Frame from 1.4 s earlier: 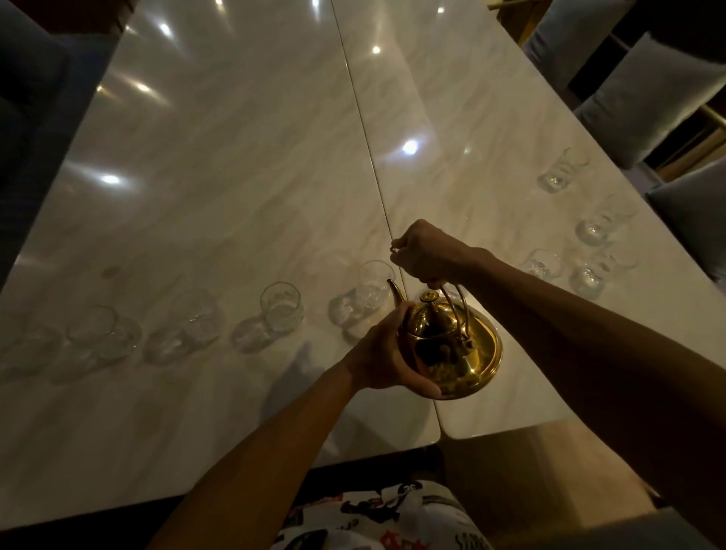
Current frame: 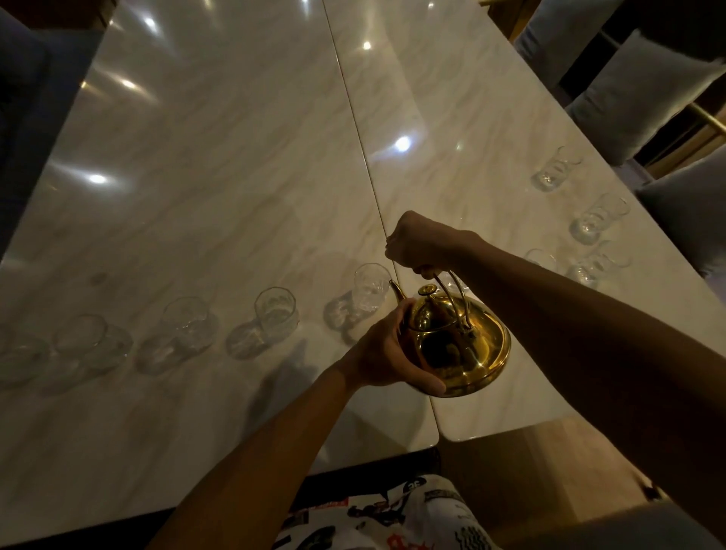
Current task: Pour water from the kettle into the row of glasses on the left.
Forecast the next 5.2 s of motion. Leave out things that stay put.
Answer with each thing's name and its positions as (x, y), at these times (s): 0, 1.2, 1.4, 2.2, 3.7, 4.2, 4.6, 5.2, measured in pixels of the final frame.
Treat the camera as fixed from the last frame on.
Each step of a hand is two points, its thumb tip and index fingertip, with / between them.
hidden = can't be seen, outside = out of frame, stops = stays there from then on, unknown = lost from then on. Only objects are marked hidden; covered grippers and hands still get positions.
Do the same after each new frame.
gold metal kettle: (455, 344) (457, 345) (458, 345) (450, 355) (352, 383) (335, 379) (327, 375) (320, 376)
left hand: (434, 380)/(436, 306) (428, 380)/(432, 310) (427, 381)/(432, 312) (430, 399)/(429, 314) (342, 432)/(327, 339) (318, 426)/(317, 337) (305, 420)/(310, 335) (296, 419)/(303, 339)
right hand: (390, 251)/(397, 262) (392, 249)/(399, 261) (392, 248)/(400, 260) (404, 254)/(406, 262) (277, 291)/(279, 277) (266, 286)/(276, 291) (260, 282)/(272, 291) (257, 281)/(267, 290)

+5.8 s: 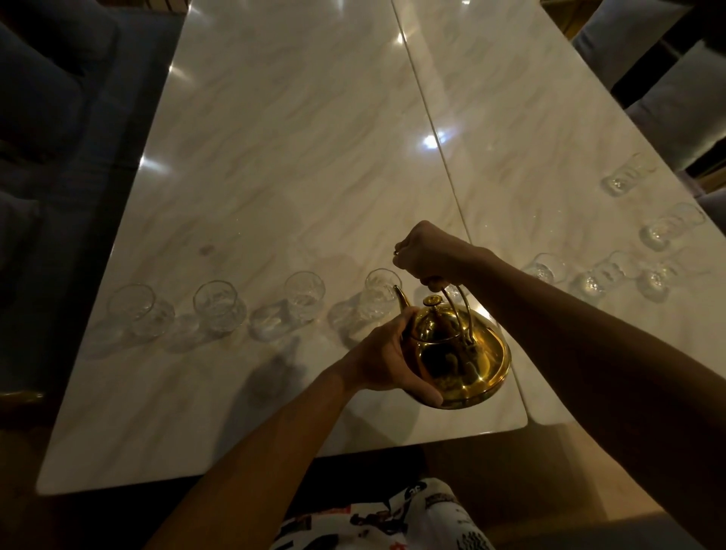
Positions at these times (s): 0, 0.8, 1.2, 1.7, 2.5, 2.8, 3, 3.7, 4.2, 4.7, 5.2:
gold metal kettle: (456, 354) (459, 358) (465, 359) (467, 358) (457, 371) (444, 372) (434, 375) (384, 389) (359, 380) (352, 368) (346, 364)
left hand: (433, 391)/(434, 317) (436, 395)/(438, 323) (437, 394)/(440, 325) (438, 393)/(442, 323) (437, 412)/(437, 327) (430, 414)/(416, 320) (425, 421)/(405, 326) (368, 436)/(363, 341) (338, 426)/(347, 335) (324, 409)/(337, 328) (319, 404)/(333, 324)
right hand: (400, 261)/(403, 271) (401, 264)/(404, 276) (401, 262)/(406, 273) (401, 259)/(407, 271) (411, 267)/(409, 262) (401, 272)/(397, 252) (386, 275)/(381, 250) (325, 284)/(326, 272) (306, 275)/(315, 282) (298, 264)/(311, 276) (294, 260)/(306, 273)

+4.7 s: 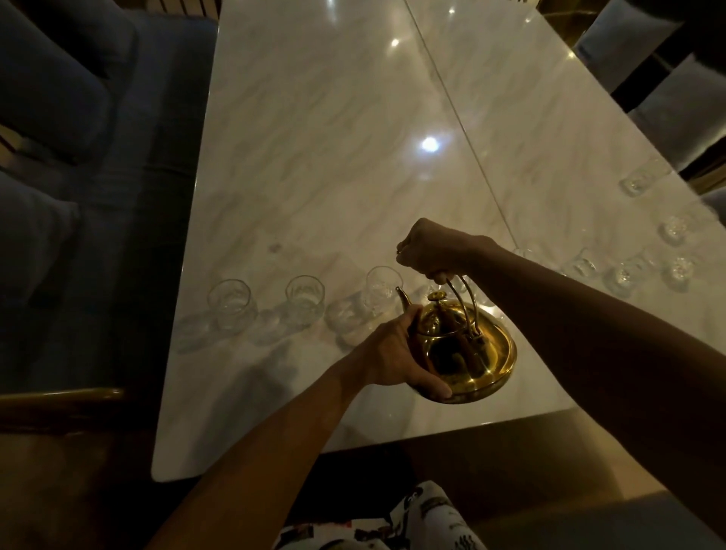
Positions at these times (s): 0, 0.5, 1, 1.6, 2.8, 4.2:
gold metal kettle: (461, 349) (456, 346) (456, 344) (461, 344) (463, 351) (381, 349)
left hand: (438, 387)/(436, 315) (435, 382)/(432, 312) (433, 381)/(431, 313) (438, 380)/(435, 315) (442, 389)/(440, 315) (368, 395)/(357, 312)
right hand: (404, 257)/(412, 268) (399, 253)/(406, 265) (396, 251)/(407, 263) (402, 250)/(410, 263) (411, 254)/(418, 265) (308, 262)/(320, 273)

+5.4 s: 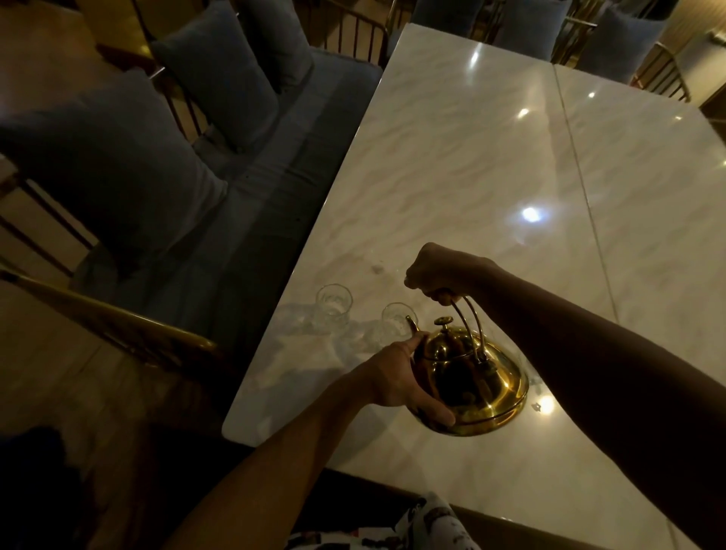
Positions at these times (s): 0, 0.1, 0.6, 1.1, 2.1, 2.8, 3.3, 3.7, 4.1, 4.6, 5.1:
gold metal kettle: (468, 381) (469, 382) (474, 389) (478, 396) (482, 399) (471, 404) (456, 409) (431, 411) (399, 400) (375, 375) (363, 360)
left hand: (441, 411)/(440, 344) (443, 413)/(439, 344) (446, 422)/(446, 354) (446, 425)/(448, 357) (450, 427)/(451, 357) (441, 439)/(452, 362) (437, 455)/(434, 353) (413, 462)/(409, 356) (383, 452)/(386, 349) (343, 411)/(363, 327) (329, 387)/(351, 321)
right hand: (413, 282)/(420, 291) (413, 282)/(419, 291) (417, 288)/(423, 295) (418, 292)/(425, 299) (422, 290)/(428, 297) (430, 291)/(435, 305) (428, 298)/(428, 280) (394, 298)/(392, 274) (358, 285)/(361, 271) (341, 265)/(343, 276) (334, 256)/(339, 268)

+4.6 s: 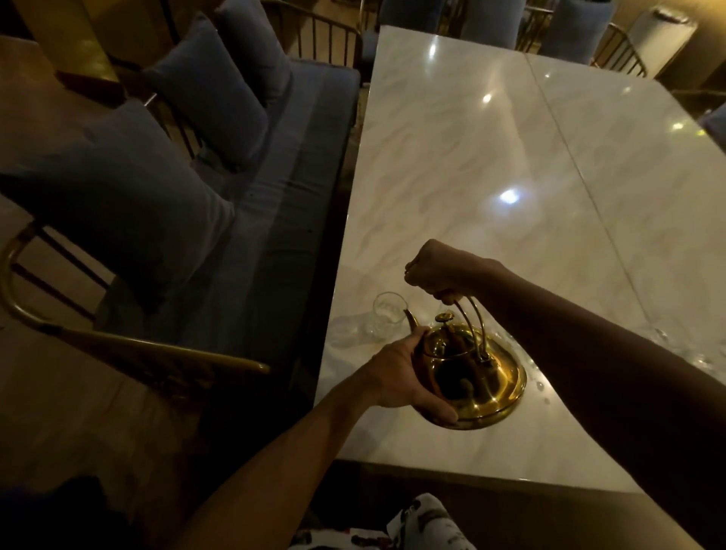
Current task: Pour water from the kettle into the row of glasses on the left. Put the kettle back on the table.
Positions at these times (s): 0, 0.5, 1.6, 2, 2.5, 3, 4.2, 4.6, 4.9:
gold metal kettle: (467, 375) (451, 363) (461, 358) (468, 359) (464, 356) (462, 357) (452, 391) (547, 416) (689, 456)
left hand: (445, 413)/(439, 331) (424, 393)/(423, 327) (436, 386)/(432, 326) (445, 388)/(437, 329) (439, 384)/(432, 330) (436, 386)/(430, 331) (439, 436)/(436, 341) (514, 451)/(529, 355) (639, 480)/(666, 385)
right hand: (413, 276)/(417, 287) (400, 269)/(407, 279) (403, 269)/(412, 281) (405, 270)/(413, 279) (395, 269)/(405, 277) (394, 267)/(404, 275) (439, 291)/(439, 273) (564, 309)/(565, 284) outside

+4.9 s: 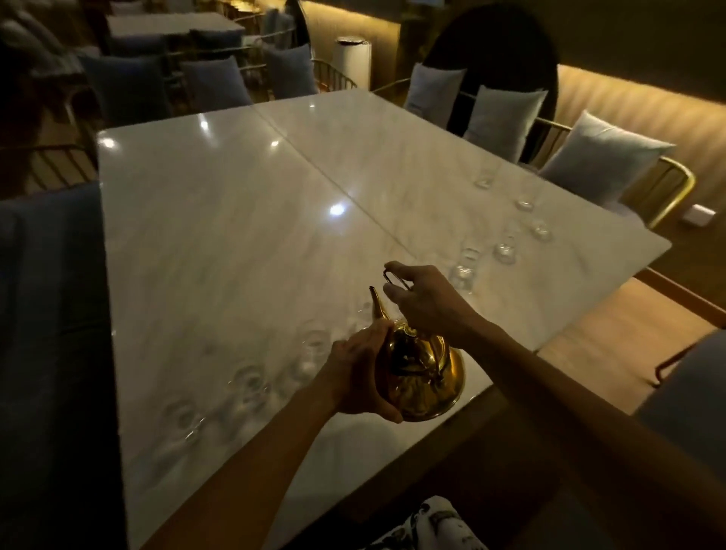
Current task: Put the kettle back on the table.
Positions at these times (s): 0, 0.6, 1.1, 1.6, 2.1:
gold metal kettle: (419, 372) (583, 310) (633, 263) (648, 224) (636, 200)
left hand: (408, 415)/(395, 323) (557, 349)/(561, 273) (604, 296)/(616, 235) (630, 257)/(622, 206) (630, 225)/(601, 191)
right hand: (387, 280)/(386, 257) (585, 235)/(581, 221) (632, 205)/(632, 192) (642, 178)/(639, 166) (627, 164)/(617, 153)

